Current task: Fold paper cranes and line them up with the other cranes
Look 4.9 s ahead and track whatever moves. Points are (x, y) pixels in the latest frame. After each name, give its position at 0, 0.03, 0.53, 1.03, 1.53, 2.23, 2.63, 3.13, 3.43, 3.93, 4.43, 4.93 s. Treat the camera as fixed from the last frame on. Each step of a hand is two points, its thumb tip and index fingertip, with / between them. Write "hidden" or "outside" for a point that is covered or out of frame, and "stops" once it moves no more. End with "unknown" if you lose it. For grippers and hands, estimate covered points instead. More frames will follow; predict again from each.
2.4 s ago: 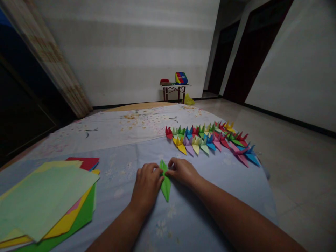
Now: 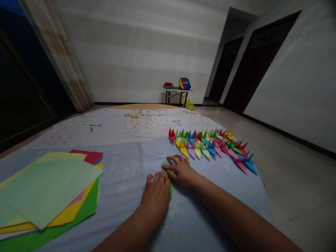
left hand: (165, 188)/(168, 177) (165, 188)/(168, 177) (169, 187)/(169, 178) (166, 186)/(168, 177) (172, 201)/(168, 177) (163, 205)/(167, 176) (163, 204)/(167, 175) (166, 201)/(171, 172) (169, 201)/(172, 175) (166, 200)/(169, 174) (166, 200)/(168, 174) (167, 198)/(167, 174)
right hand: (168, 172)/(162, 166) (168, 172)/(162, 165) (168, 163)/(164, 157) (168, 184)/(167, 165) (172, 194)/(170, 165) (170, 195)/(169, 162) (166, 193)/(166, 164) (174, 187)/(167, 174) (173, 186)/(166, 176) (174, 189)/(169, 181) (173, 189)/(169, 183) (172, 177)/(171, 177)

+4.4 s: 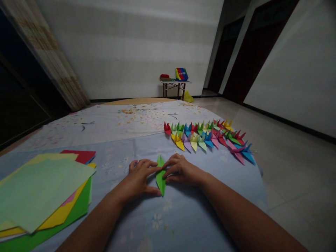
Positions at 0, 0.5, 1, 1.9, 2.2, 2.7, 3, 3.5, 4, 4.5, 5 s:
left hand: (160, 196)/(163, 170) (161, 193)/(162, 169) (158, 172)/(160, 170) (158, 169)/(156, 167) (158, 169)/(157, 163) (158, 172)/(156, 165) (159, 171)/(157, 163) (160, 172)/(159, 165) (160, 172)/(157, 164) (160, 172)/(160, 166) (161, 171)/(161, 165)
right hand: (166, 184)/(163, 179) (166, 173)/(165, 172) (166, 166)/(165, 167) (164, 167)/(167, 169) (165, 164)/(166, 166) (165, 168)/(167, 171) stops

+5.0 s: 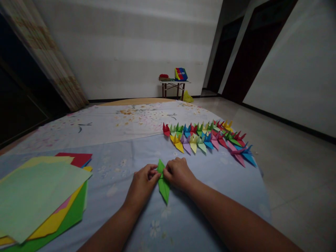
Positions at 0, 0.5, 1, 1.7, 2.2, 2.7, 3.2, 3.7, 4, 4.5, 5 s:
green origami paper crane: (163, 181) (163, 180) (163, 180) (164, 179) (164, 177) (164, 177) (163, 176) (163, 178) (162, 179) (157, 172) (155, 173)
left hand: (160, 174)/(159, 167) (159, 175)/(159, 167) (160, 176)/(163, 173) (166, 188)/(166, 175) (168, 191)/(167, 176) (167, 191)/(167, 177) (166, 193)/(167, 178) (171, 196)/(164, 181) (160, 176)/(160, 178) (157, 168)/(158, 170) (156, 167)/(156, 165)
right hand: (165, 170)/(168, 173) (164, 171)/(167, 173) (164, 171)/(168, 172) (164, 170)/(168, 171) (166, 163)/(170, 163) (158, 161)/(167, 160) (159, 168)/(167, 167) (160, 167)/(168, 166) (163, 173)/(169, 172) (157, 175)/(156, 170) (169, 172)/(158, 165)

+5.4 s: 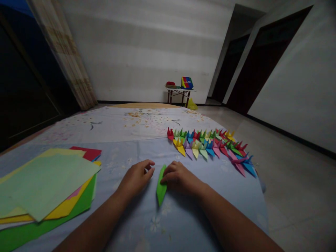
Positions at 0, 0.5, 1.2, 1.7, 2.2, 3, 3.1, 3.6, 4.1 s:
green origami paper crane: (161, 184) (162, 182) (162, 182) (162, 176) (162, 176) (162, 171) stops
left hand: (155, 169)/(156, 166) (159, 185)/(164, 181) (156, 185)/(165, 183) (160, 182)/(164, 181) (160, 185)/(162, 183) (161, 179)/(162, 183) (161, 179)/(162, 182) (161, 176)/(159, 182) (160, 177)/(159, 181)
right hand: (164, 186)/(160, 183) (165, 180)/(161, 180) (167, 183)/(163, 181) (166, 179)/(164, 178) (166, 180)/(164, 178) (166, 179)/(166, 178) (166, 177)/(167, 178) stops

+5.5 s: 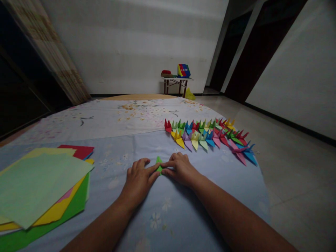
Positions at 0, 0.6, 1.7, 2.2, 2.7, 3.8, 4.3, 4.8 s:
green origami paper crane: (159, 166) (160, 166) (159, 167) (159, 166) (160, 166) (156, 165) (156, 162) (153, 159)
left hand: (158, 173)/(161, 165) (157, 174)/(159, 165) (169, 189)/(166, 176) (166, 185)/(167, 172) (167, 193)/(165, 173) (154, 174)/(154, 168) (154, 171)/(154, 161) (155, 165)/(151, 157)
right hand: (162, 172)/(160, 166) (163, 169)/(161, 166) (160, 170)/(156, 164) (161, 161)/(159, 154) (163, 161)/(160, 150) (162, 166)/(164, 162) (161, 166)/(159, 159) (160, 168)/(156, 157)

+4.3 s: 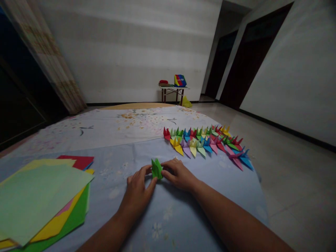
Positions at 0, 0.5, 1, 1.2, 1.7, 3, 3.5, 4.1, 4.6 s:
left hand: (154, 179)/(155, 168) (156, 172)/(151, 164) (158, 172)/(155, 164) (159, 173)/(159, 165) (159, 172)/(159, 166) (155, 169)/(157, 165) stops
right hand: (162, 173)/(159, 167) (161, 176)/(157, 164) (159, 181)/(158, 162) (158, 181)/(160, 161) (159, 180)/(158, 163) (161, 175)/(161, 158) (163, 171)/(162, 162) (162, 175)/(158, 171) (158, 185)/(158, 172)

